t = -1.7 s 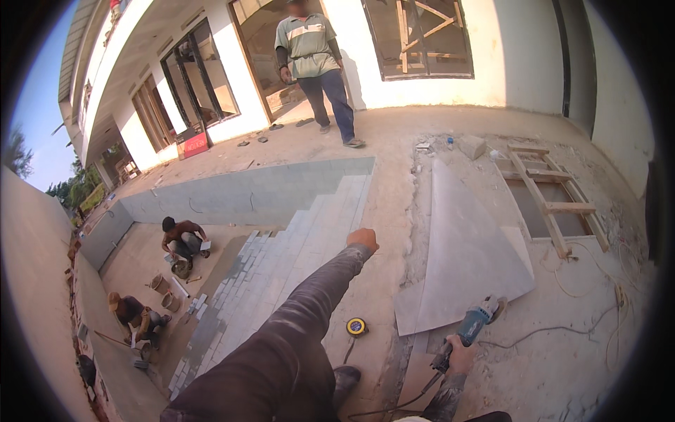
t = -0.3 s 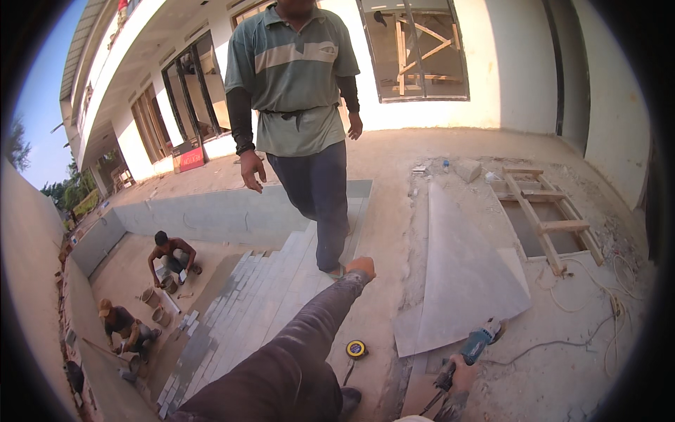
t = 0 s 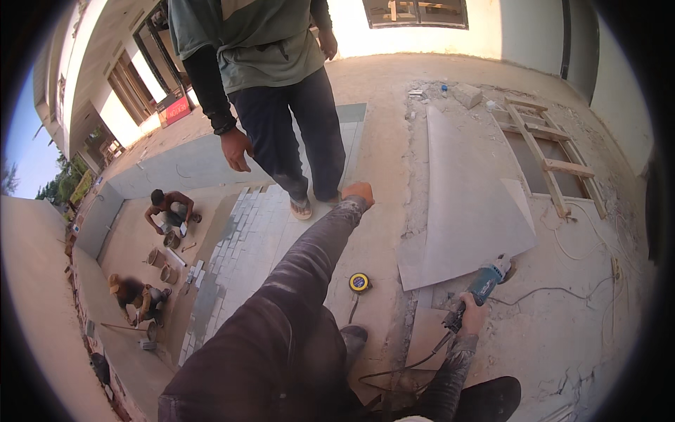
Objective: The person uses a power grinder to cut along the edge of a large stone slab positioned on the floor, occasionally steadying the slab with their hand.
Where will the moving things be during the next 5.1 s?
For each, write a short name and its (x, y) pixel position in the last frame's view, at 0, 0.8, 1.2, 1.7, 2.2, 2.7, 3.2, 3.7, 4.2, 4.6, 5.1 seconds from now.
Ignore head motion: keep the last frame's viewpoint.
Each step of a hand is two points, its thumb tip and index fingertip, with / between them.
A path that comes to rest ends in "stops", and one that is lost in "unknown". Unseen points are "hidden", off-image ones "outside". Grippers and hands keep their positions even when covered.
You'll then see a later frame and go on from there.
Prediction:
teal angle grinder: (482, 286) (484, 286) (478, 285) (460, 280) (426, 254) (426, 254) (428, 257) stops
left hand: (374, 202)/(365, 195) (388, 214)/(381, 214) (415, 220)/(408, 219) (394, 354)/(396, 331) (388, 348)/(390, 330) (388, 346)/(390, 330) unknown
right hand: (465, 295)/(469, 294) (465, 294)/(467, 296) (459, 298)/(461, 300) (445, 296)/(450, 297) (416, 270)/(431, 268) (416, 268)/(432, 266) (416, 270)/(433, 269) stops

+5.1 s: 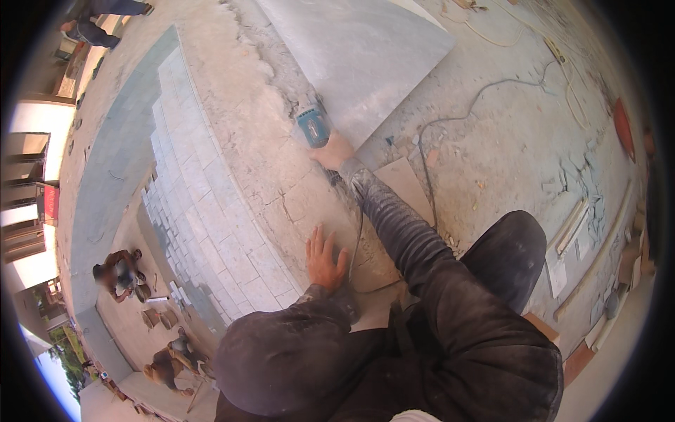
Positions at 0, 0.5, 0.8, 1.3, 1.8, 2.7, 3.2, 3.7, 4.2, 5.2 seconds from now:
teal angle grinder: (313, 129) (309, 131) (310, 132) (315, 137) (315, 138) (311, 134) (312, 136) (313, 137) (314, 139) (315, 149)
left hand: (345, 250)/(333, 233) (250, 216)/(248, 213) (182, 153)/(178, 157) (241, 69)/(235, 71) (268, 62)/(262, 66) (309, 172)/(322, 179) (304, 173)/(322, 182) (293, 169)/(311, 177) (244, 96)/(247, 103) (297, 61)/(296, 66)

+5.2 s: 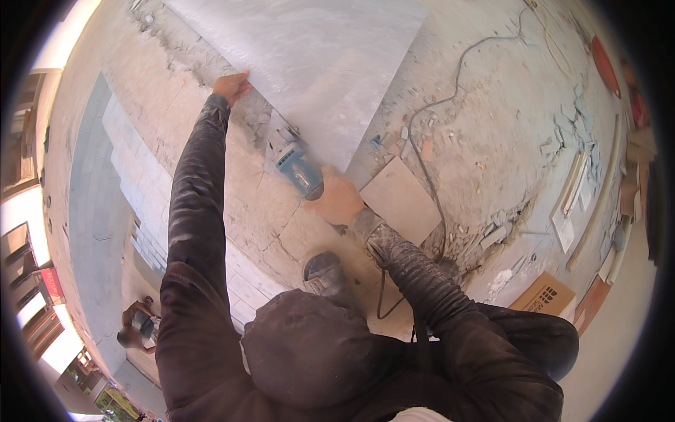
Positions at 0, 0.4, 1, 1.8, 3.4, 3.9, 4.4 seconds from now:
teal angle grinder: (302, 175) (303, 176) (305, 178) (308, 181) (310, 183) (314, 189) (315, 189)
right hand: (310, 203)/(326, 168) (312, 205)/(329, 171) (313, 207)/(330, 172) (318, 210)/(333, 177) (320, 214)/(337, 180) (324, 220)/(340, 185) (326, 219)/(340, 188)

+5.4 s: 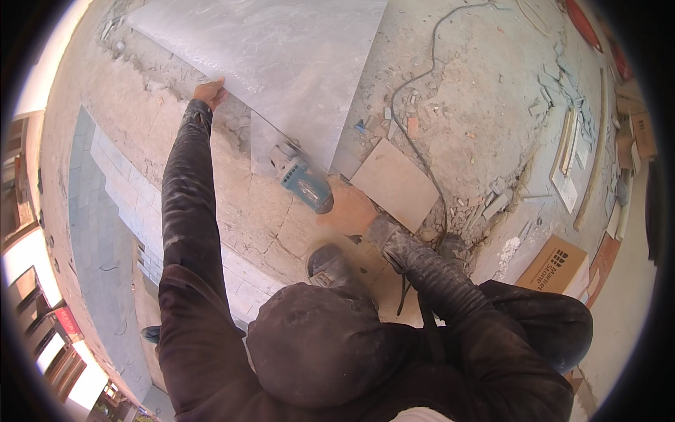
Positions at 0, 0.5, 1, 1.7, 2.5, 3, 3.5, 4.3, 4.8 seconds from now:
teal angle grinder: (308, 187) (310, 189) (311, 189) (316, 193) (325, 198) (331, 203) (331, 201) (425, 123) (469, 108)
large grey stone slab: (282, 58) (281, 59) (280, 58) (281, 58) (282, 56) (282, 55) (283, 55) (289, 47) (295, 52)
right hand: (323, 215)/(332, 179) (326, 217)/(335, 182) (328, 217)/(336, 183) (332, 220)/(343, 185) (337, 228)/(350, 189) (347, 231)/(358, 197) (346, 231)/(355, 198) (419, 163)/(427, 144) (457, 142)/(463, 131)

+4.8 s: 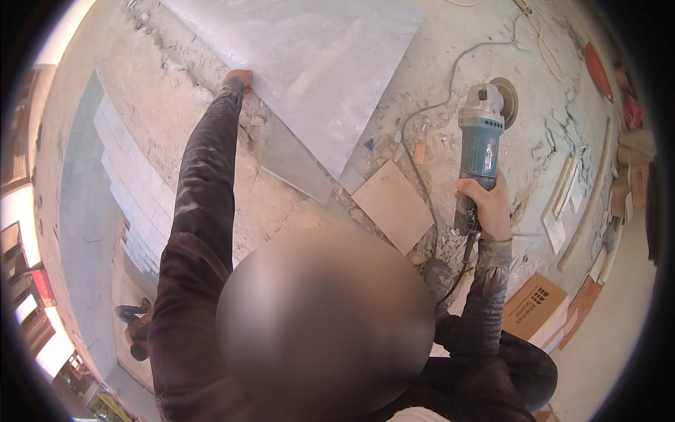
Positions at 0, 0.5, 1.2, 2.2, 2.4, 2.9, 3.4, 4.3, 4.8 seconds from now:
teal angle grinder: (480, 151) (510, 144) (516, 143) (500, 143) (504, 142) (500, 143) (499, 130) (525, 143) (519, 144)
large grey stone slab: (317, 61) (321, 61) (313, 47) (319, 47) stops
left hand: (250, 69)/(249, 80) (252, 67)/(249, 85) (251, 88)/(248, 87) (473, 220)/(468, 190) (475, 217)/(471, 189) (471, 222)/(468, 195) (364, 265)/(361, 257) (338, 268)/(336, 262) unknown
right hand: (463, 181)/(470, 172) (492, 172)/(497, 164) (500, 170)/(503, 163) (490, 150)/(484, 144) (495, 145)/(489, 140) (489, 149)/(483, 146) (485, 148)/(484, 143) (515, 158)/(531, 156) (505, 150)/(526, 159)

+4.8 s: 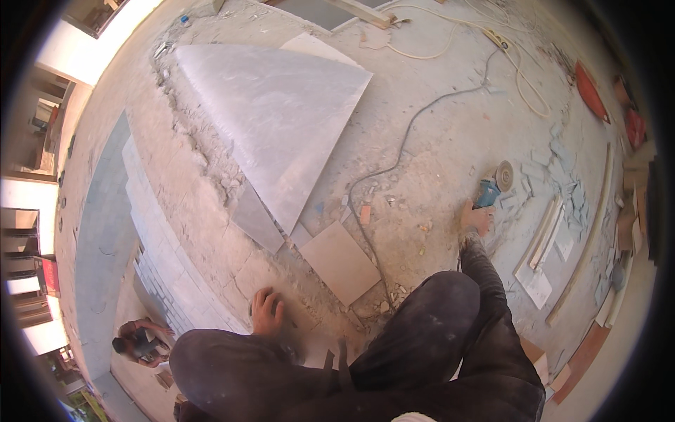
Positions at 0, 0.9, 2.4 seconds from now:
right hand: (469, 203)/(495, 209) (464, 202)/(487, 207) (473, 198)/(481, 193)

